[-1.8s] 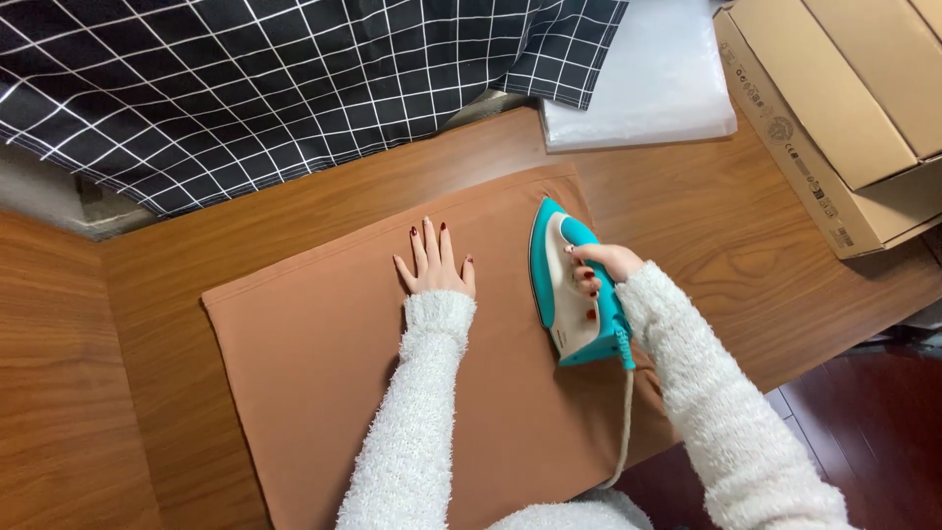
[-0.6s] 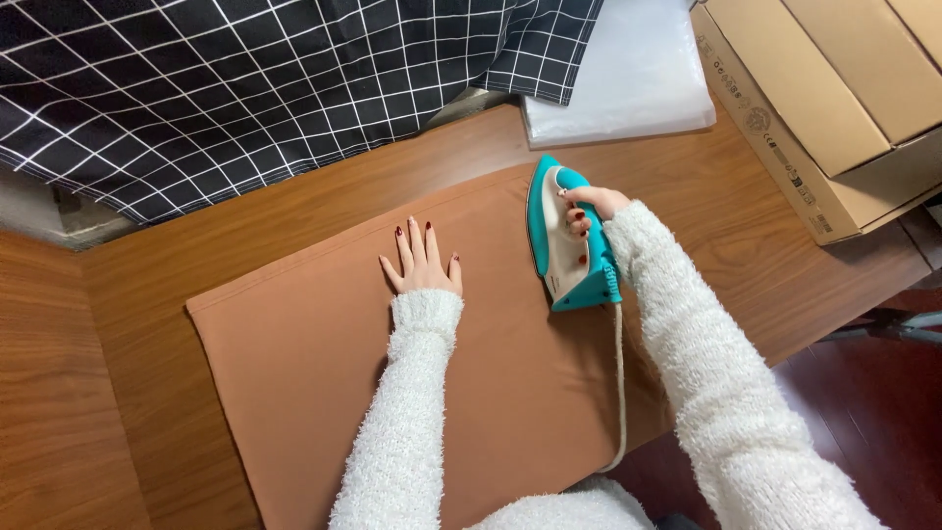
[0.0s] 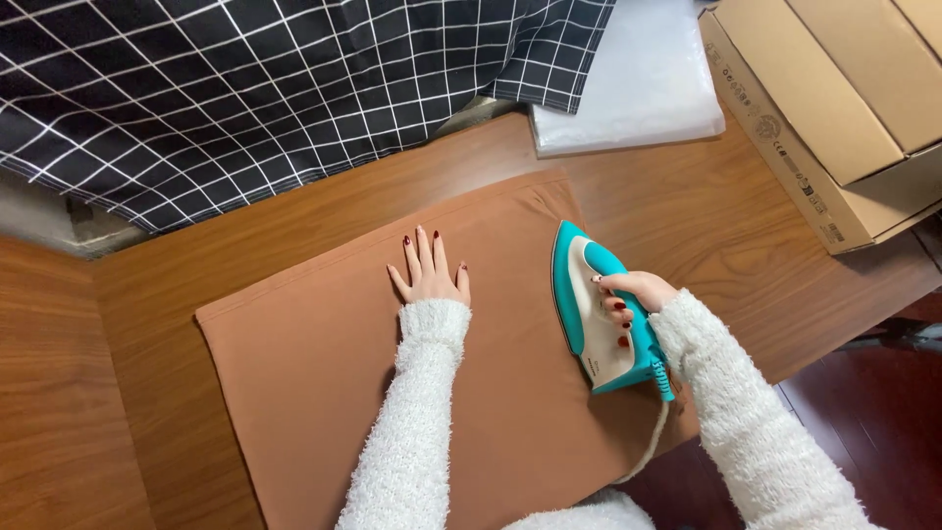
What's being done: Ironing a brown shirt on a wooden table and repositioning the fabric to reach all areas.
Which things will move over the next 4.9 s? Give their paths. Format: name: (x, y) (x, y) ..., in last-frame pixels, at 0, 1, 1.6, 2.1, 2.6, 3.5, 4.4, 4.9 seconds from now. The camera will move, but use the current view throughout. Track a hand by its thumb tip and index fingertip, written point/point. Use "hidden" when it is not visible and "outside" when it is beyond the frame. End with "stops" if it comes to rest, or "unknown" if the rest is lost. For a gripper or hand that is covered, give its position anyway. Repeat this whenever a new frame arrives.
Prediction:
teal and white iron: (603, 312) (598, 304) (582, 238) (583, 291) (564, 240) (537, 225) (525, 230) (532, 308)
right hand: (596, 285)/(602, 292) (591, 276)/(605, 286) (574, 200)/(577, 209) (570, 264)/(580, 274) (550, 206)/(553, 214) (525, 184)/(530, 192) (514, 190)/(518, 202) (522, 281)/(528, 293)

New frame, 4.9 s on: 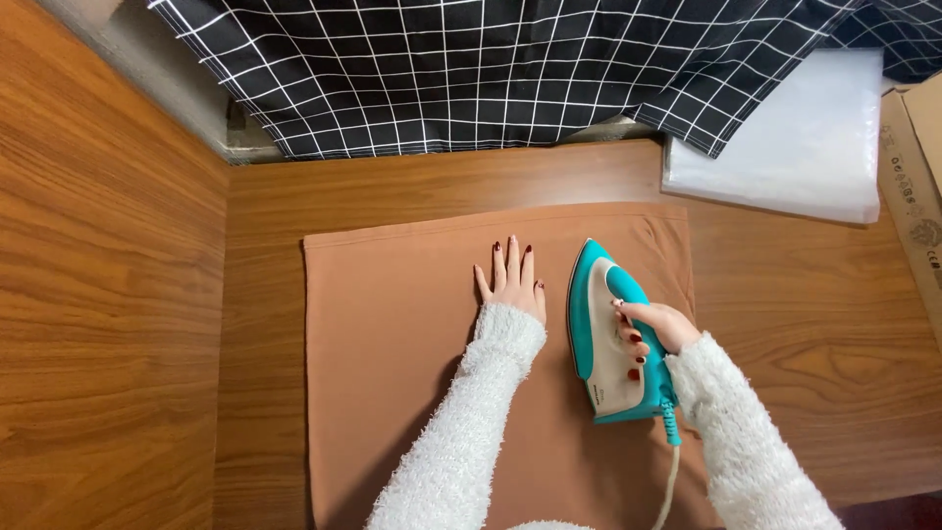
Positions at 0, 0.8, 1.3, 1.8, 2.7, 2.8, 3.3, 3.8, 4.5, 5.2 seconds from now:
teal and white iron: (615, 336) (608, 279) (585, 277) (346, 332) (675, 403) (716, 440) outside outside outside (928, 446)
brown shirt: (508, 386) (508, 386) (508, 386) (508, 386) (508, 386) (508, 386) (508, 386) (508, 386) (508, 386) (527, 394)
left hand: (538, 283)/(529, 252) (623, 243)/(615, 268) (600, 236)/(619, 252) (313, 282)/(323, 308) (736, 492)/(703, 468) outside/(742, 506) (642, 411)/(631, 364) (636, 401)/(625, 356) (635, 399)/(624, 356) (336, 348)/(305, 355)
right hand: (614, 305)/(615, 319) (650, 218)/(656, 214) (626, 238)/(632, 210) (626, 237)/(630, 211) (705, 426)/(694, 439) (738, 468)/(736, 470) outside outside (921, 460)/outside (681, 300)/(715, 290)

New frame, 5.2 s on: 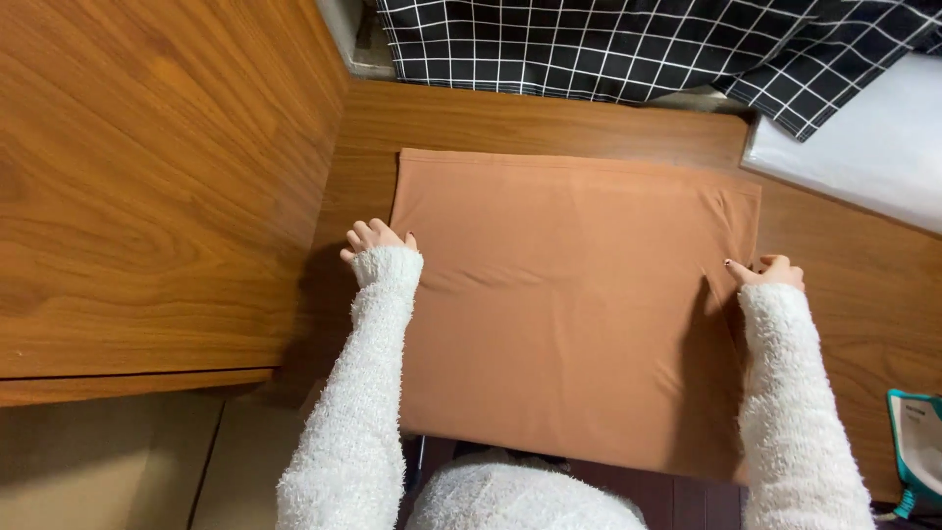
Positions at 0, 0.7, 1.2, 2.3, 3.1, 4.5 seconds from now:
brown shirt: (567, 309) (560, 302) (557, 242) (561, 260) (543, 257) (620, 238)
left hand: (409, 236)/(383, 235) (407, 220)/(398, 227) (440, 119)/(406, 102) (515, 287)/(493, 251) (664, 403)/(672, 371) (777, 399)/(785, 409)
right hand: (731, 263)/(767, 264) (735, 247)/(752, 258) (715, 130)/(743, 115) (700, 367)/(737, 338) (748, 417)/(751, 421) (716, 482)/(714, 489)

